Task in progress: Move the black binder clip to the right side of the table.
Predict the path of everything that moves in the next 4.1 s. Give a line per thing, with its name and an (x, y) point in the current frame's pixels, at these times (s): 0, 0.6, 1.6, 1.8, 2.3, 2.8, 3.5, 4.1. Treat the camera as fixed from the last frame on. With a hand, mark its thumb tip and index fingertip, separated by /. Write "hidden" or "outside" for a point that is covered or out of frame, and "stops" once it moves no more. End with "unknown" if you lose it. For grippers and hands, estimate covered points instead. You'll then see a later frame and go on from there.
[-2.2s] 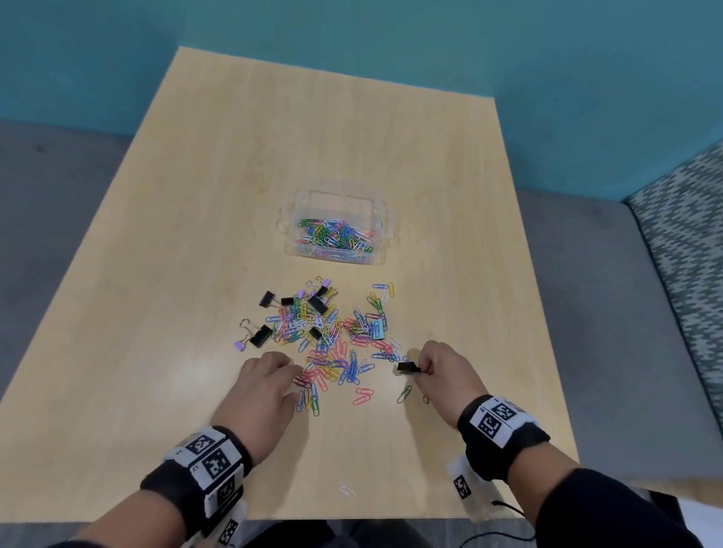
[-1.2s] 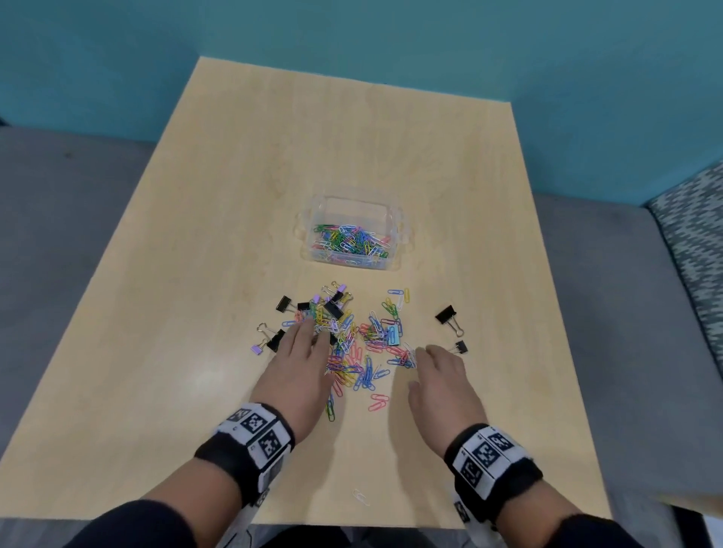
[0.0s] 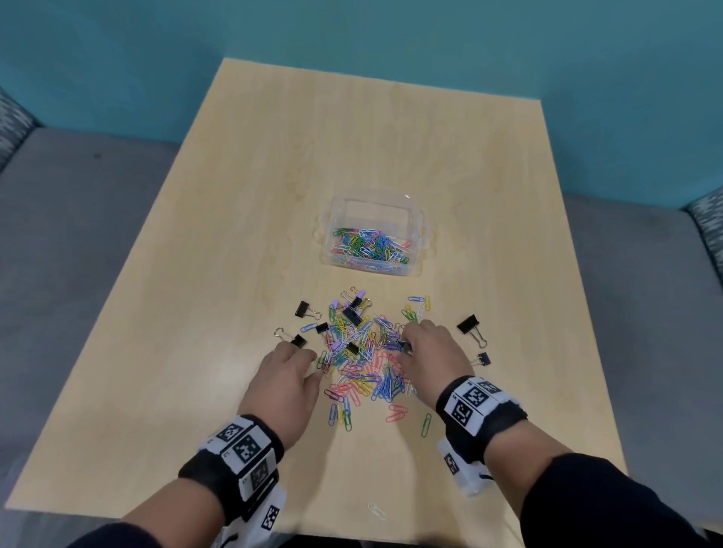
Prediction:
light blue binder clip: (403, 345) (469, 348) stops
bunch of colored paper clips: (368, 362) (368, 362) (371, 370) (369, 364) (369, 369) (368, 347) (364, 358) (364, 358)
left hand: (316, 374)/(315, 361) (325, 388)/(329, 371) (335, 417)/(346, 386) (351, 406)/(357, 369) (354, 425)/(359, 368) (335, 392)/(350, 382) (350, 268)/(350, 268) (331, 384)/(334, 390)
right hand: (399, 352)/(406, 345) (469, 348)/(476, 346) (422, 418)/(409, 376) (395, 425)/(387, 384) (379, 430)/(384, 373) (397, 393)/(377, 376) (395, 276)/(394, 276) (418, 400)/(413, 407)

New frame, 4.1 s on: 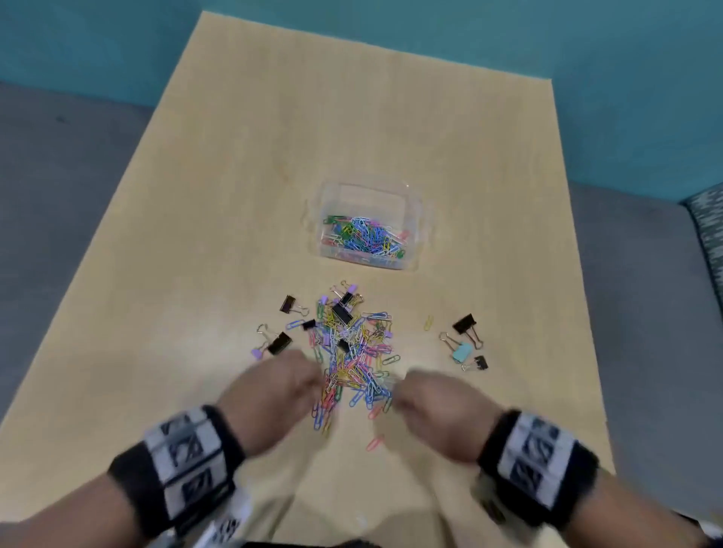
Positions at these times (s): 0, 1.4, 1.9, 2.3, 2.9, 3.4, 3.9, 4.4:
bunch of colored paper clips: (354, 364) (355, 349) (359, 367) (350, 363) stops
left hand: (318, 393)/(321, 397) (312, 408)/(334, 399) (335, 372)/(340, 372) (349, 243)/(351, 236) (313, 354)/(323, 347) (313, 397)/(323, 390) (280, 423)/(290, 416) (279, 418)/(289, 408)
right hand: (410, 408)/(404, 414) (381, 410)/(369, 398) (387, 383)/(387, 379) (403, 254)/(406, 245) (401, 335)/(402, 337) (397, 339)/(388, 331) (393, 355)/(400, 351) (393, 350)/(402, 348)

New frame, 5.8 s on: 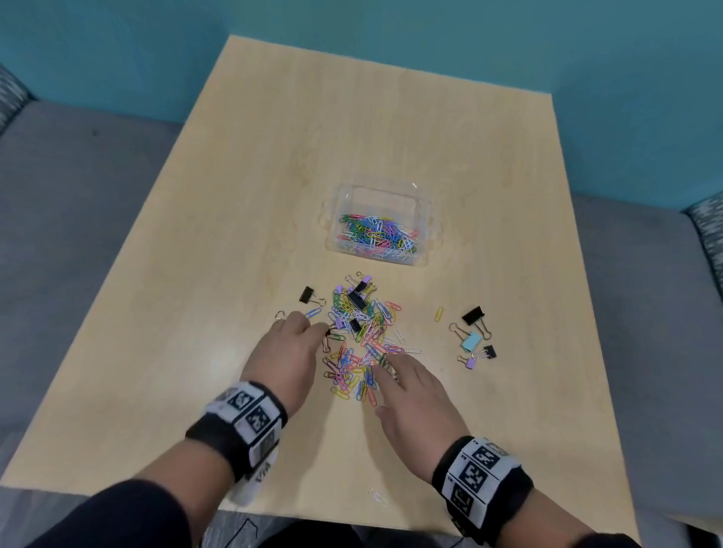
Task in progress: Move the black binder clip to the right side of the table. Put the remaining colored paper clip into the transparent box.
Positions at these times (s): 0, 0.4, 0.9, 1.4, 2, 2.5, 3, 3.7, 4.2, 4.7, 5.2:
bunch of colored paper clips: (359, 350) (359, 350) (359, 350) (359, 350) (359, 350) (366, 354) (369, 354) (370, 369) (370, 374) (364, 375) (361, 375)
small black binder clip: (327, 332) (326, 350) (321, 358) hidden hidden hidden hidden hidden hidden hidden hidden
small black binder clip: (355, 325) (355, 325) (355, 325) (355, 325) (355, 325) (355, 325) (355, 325) (355, 325) (348, 330) (341, 335) hidden
left hand: (297, 360)/(318, 339) (298, 355)/(317, 348) (305, 356)/(309, 356) (318, 339)/(316, 339) (343, 320)/(344, 320) (344, 360)/(344, 332) (354, 360)/(342, 325) (354, 386)/(351, 366) (349, 380)/(357, 349) (322, 354)/(331, 345) (335, 360)/(348, 330)
right hand: (383, 416)/(378, 373) (394, 423)/(388, 388) (397, 413)/(394, 381) (397, 412)/(395, 381) (395, 415)/(396, 384) (389, 369)/(380, 338) (400, 363)/(386, 321) (398, 396)/(383, 351) (389, 370)/(373, 322) (408, 391)/(391, 346) (390, 378)/(374, 335)

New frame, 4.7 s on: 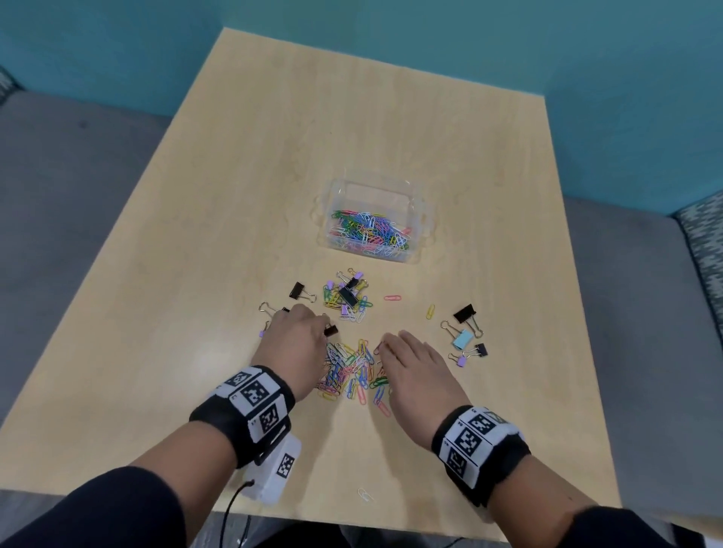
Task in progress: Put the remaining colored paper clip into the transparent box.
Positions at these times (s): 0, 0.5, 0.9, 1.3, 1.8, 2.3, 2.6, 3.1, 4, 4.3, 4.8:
bunch of colored paper clips: (354, 372) (351, 372) (350, 371) (346, 371) (346, 372) (355, 370) (354, 373) (354, 373) (350, 369) (358, 367) (373, 365)
small black binder clip: (331, 331) hidden hidden hidden hidden hidden hidden hidden hidden (295, 320) (295, 320)
black binder clip: (348, 296) (348, 296) (348, 296) (348, 296) (348, 296) (348, 296) hidden hidden (310, 281) stops
left hand: (311, 351)/(321, 341) (325, 357)/(338, 326) (330, 358)/(340, 344) (313, 360)/(326, 350) (309, 346)/(324, 314) (338, 342)/(336, 328) (334, 331)/(348, 297) (351, 311)/(344, 297) (321, 333)/(341, 306) (320, 357)/(332, 337) (351, 371)/(349, 342)
right hand: (398, 388)/(382, 343) (380, 375)/(365, 332) (368, 368)/(356, 322) (375, 378)/(361, 336) (379, 347)/(362, 304) (388, 354)/(373, 313) (376, 353)/(362, 307) (391, 368)/(380, 330) (378, 347)/(360, 305) (380, 349)/(363, 317) (403, 361)/(396, 329)

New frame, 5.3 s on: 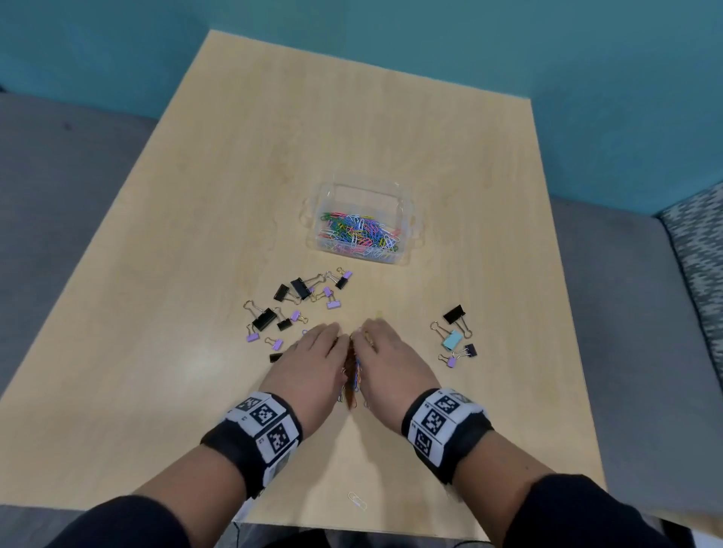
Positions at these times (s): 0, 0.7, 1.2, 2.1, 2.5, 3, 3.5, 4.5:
bunch of colored paper clips: (351, 374) (362, 374) (351, 369) (353, 360) (351, 359) (351, 359) (352, 367) (352, 369)
left hand: (339, 375)/(341, 341) (339, 401)/(336, 349) (333, 367)/(343, 359) (336, 337)/(338, 341) (344, 252)/(342, 251) (329, 242)/(335, 235) (320, 400)/(321, 343) (335, 361)/(330, 367)
right hand: (370, 372)/(360, 334) (363, 400)/(376, 347) (362, 376)/(356, 354) (399, 341)/(396, 340) (399, 268)/(402, 261) (403, 252)/(396, 245) (374, 402)/(384, 344) (380, 377)/(366, 367)

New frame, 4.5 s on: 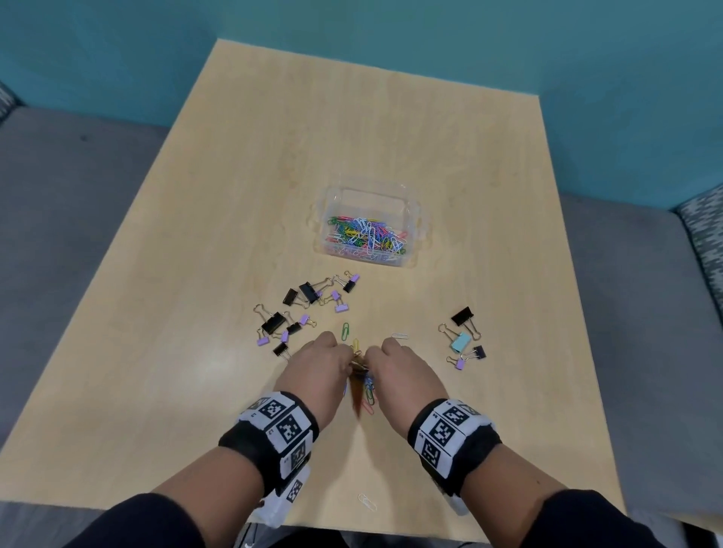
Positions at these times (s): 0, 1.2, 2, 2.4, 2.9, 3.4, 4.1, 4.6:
left hand: (343, 365)/(339, 370) (346, 328)/(360, 324) (354, 391)/(354, 347) (342, 363)/(348, 361) (350, 358)/(343, 364) (350, 258)/(350, 262) (342, 303)/(347, 303) (336, 384)/(337, 367)
right hand: (388, 381)/(374, 370) (408, 325)/(400, 325) (376, 397)/(379, 360) (379, 368)/(376, 362) (393, 364)/(387, 364) (398, 280)/(397, 280) (402, 308)/(391, 307) (394, 371)/(383, 362)

